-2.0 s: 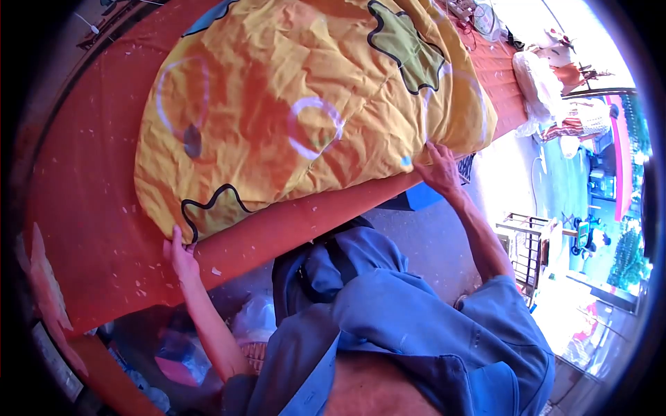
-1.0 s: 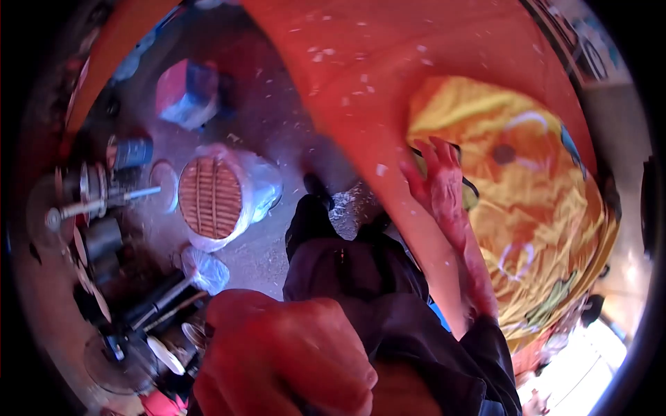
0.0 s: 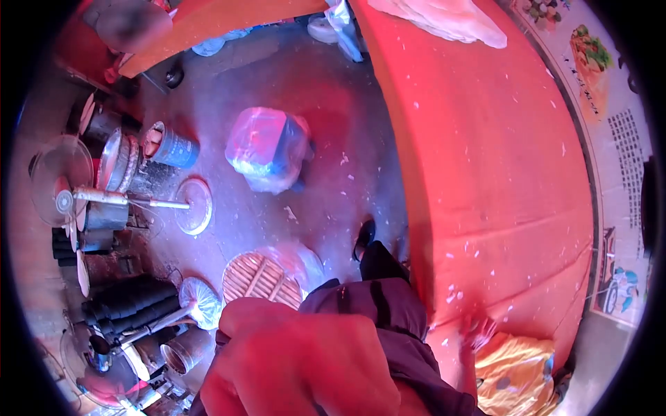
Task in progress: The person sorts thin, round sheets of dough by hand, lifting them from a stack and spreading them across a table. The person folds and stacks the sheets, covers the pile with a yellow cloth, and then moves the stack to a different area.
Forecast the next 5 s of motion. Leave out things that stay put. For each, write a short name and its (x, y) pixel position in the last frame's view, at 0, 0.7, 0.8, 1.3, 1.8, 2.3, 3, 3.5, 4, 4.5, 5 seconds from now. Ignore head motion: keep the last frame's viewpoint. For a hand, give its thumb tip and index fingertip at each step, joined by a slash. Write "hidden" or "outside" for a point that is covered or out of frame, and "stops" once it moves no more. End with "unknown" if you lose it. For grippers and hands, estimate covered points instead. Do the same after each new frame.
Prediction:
stack of round dough sheets: (442, 15) (442, 15) (442, 15) (442, 15) (442, 15) (442, 15) (442, 15) (442, 15) (442, 15) (416, 15) (415, 12)
left hand: outside (314, 49)/(291, 54) (314, 37)/(294, 40) outside outside outside outside outside outside outside outside
right hand: (467, 316)/(476, 312) (426, 86)/(438, 78) (424, 86)/(437, 79) (420, 67)/(438, 64) (415, 50)/(430, 52) (408, 48)/(419, 58) (398, 26)/(404, 31) outside/(428, 3) (399, 10)/(396, 17) (400, 4)/(401, 9) outside

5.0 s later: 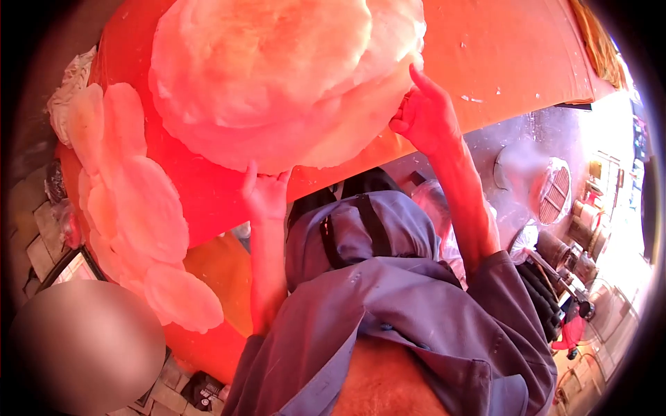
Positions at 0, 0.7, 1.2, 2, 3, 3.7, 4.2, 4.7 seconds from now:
stack of round dough sheets: (286, 71) (296, 44) (283, 69) (282, 60) (238, 62) (269, 36) (260, 10) outside
left hand: (251, 160)/(259, 146) (223, 158)/(233, 133) (202, 148)/(212, 118) (179, 80)/(202, 58) (240, 78)/(269, 66) (244, 135)/(263, 129) (325, 41)/(338, 40) unknown
right hand: (415, 69)/(388, 84) (410, 96)/(376, 97) (356, 88)/(354, 66) (385, 85)/(369, 85) (344, 45)/(333, 50) outside outside unknown

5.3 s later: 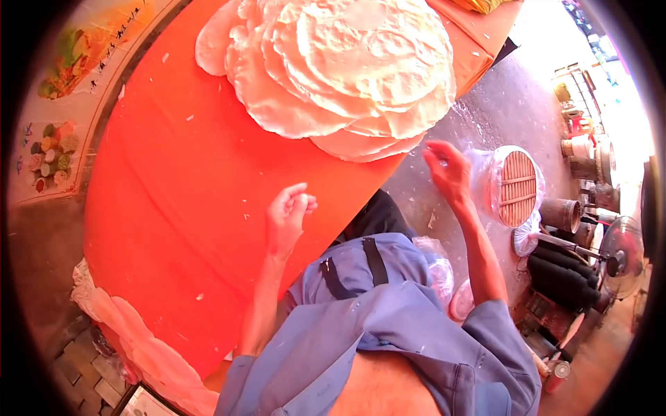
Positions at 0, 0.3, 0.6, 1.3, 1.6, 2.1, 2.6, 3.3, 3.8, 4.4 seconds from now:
thin round dough sheets, small bunch: (380, 36) (380, 36) (380, 21) outside (356, 31) (355, 24) (354, 37) (356, 42) (353, 39) (343, 49)
left hand: (302, 195)/(305, 186) (314, 162)/(315, 154) (357, 103)/(351, 102) (348, 91)/(350, 91) (351, 92)/(355, 91) (355, 74)/(360, 71) (361, 115)/(362, 115) (351, 92)/(364, 83) (353, 106)/(356, 106) (353, 94)/(359, 91)
right hand: (426, 153)/(430, 144) (416, 104)/(408, 87) (437, 70)/(430, 63) outside (404, 57)/(392, 51) (395, 56)/(383, 51) (404, 62)/(390, 58) (406, 62)/(393, 58) (396, 63)/(387, 62) (387, 61)/(372, 56)

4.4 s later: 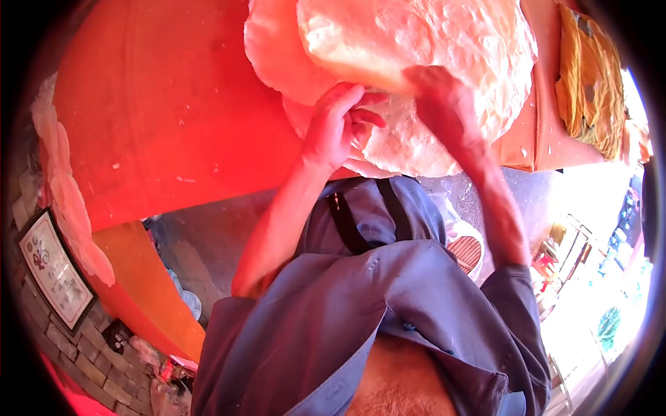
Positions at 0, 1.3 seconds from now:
thin round dough sheets, small bunch: (393, 33) (339, 36)
left hand: (354, 89)/(368, 89) (290, 89)/(311, 80)
right hand: (431, 84)/(421, 66) (349, 84)/(346, 74)

